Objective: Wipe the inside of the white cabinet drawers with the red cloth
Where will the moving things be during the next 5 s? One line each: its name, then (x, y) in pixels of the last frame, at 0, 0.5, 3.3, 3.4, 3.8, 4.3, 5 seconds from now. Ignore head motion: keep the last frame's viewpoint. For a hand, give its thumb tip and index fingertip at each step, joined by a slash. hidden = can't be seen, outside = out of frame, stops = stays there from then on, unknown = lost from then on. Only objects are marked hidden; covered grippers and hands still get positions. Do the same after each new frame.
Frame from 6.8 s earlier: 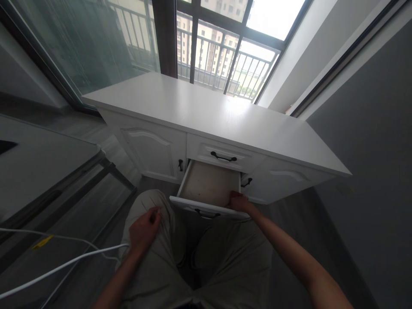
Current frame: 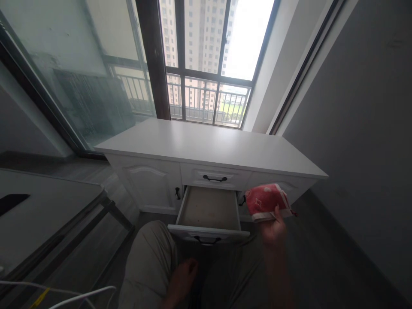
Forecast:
red cloth: (267, 202) (219, 146) (219, 151) stops
white drawer with black handle: (209, 220) (209, 220) hidden (210, 197) stops
left hand: (195, 266)/(199, 266) (195, 273)/(198, 274) (198, 273)/(201, 276) (196, 274)/(200, 276) (200, 274)/(201, 277) stops
right hand: (276, 204)/(275, 196) (220, 150)/(213, 142) unknown

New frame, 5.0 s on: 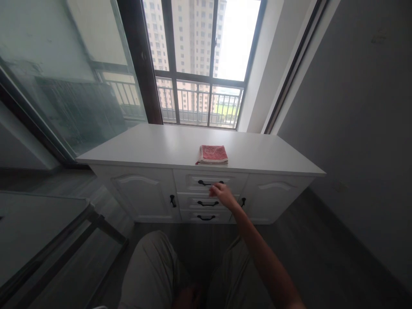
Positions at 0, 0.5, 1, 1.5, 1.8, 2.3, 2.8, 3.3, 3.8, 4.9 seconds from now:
right hand: (210, 186)/(210, 192) (244, 175)/(240, 185) (264, 234)/(261, 243) (243, 240)/(245, 230) (243, 234)/(245, 228) (241, 226)/(241, 231) stops

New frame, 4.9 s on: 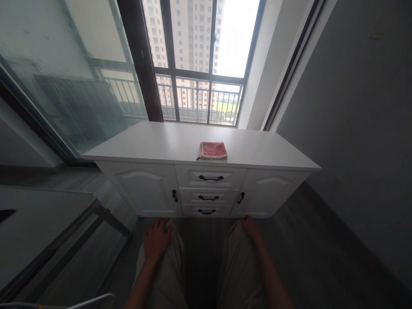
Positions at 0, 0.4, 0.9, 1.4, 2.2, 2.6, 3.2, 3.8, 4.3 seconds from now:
left hand: (168, 226)/(168, 220) (168, 226)/(168, 220) (168, 226)/(168, 220) (168, 226)/(168, 220) (168, 226)/(168, 220) (168, 226)/(168, 220) (211, 183)/(212, 179) (217, 182)/(215, 182) (218, 190)/(216, 190)

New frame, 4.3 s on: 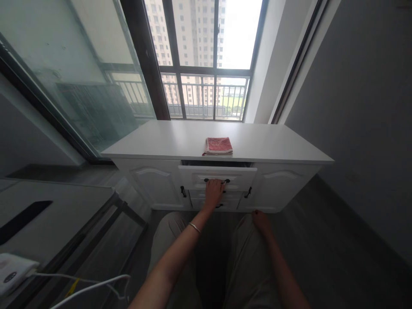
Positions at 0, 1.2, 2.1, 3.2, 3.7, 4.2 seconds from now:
red cloth: (219, 146) (219, 146) (219, 149) (203, 169) (201, 180) (199, 196)
white drawer with black handle: (217, 179) (218, 196) stops
left hand: (224, 184)/(222, 184) (226, 221)/(228, 218) stops

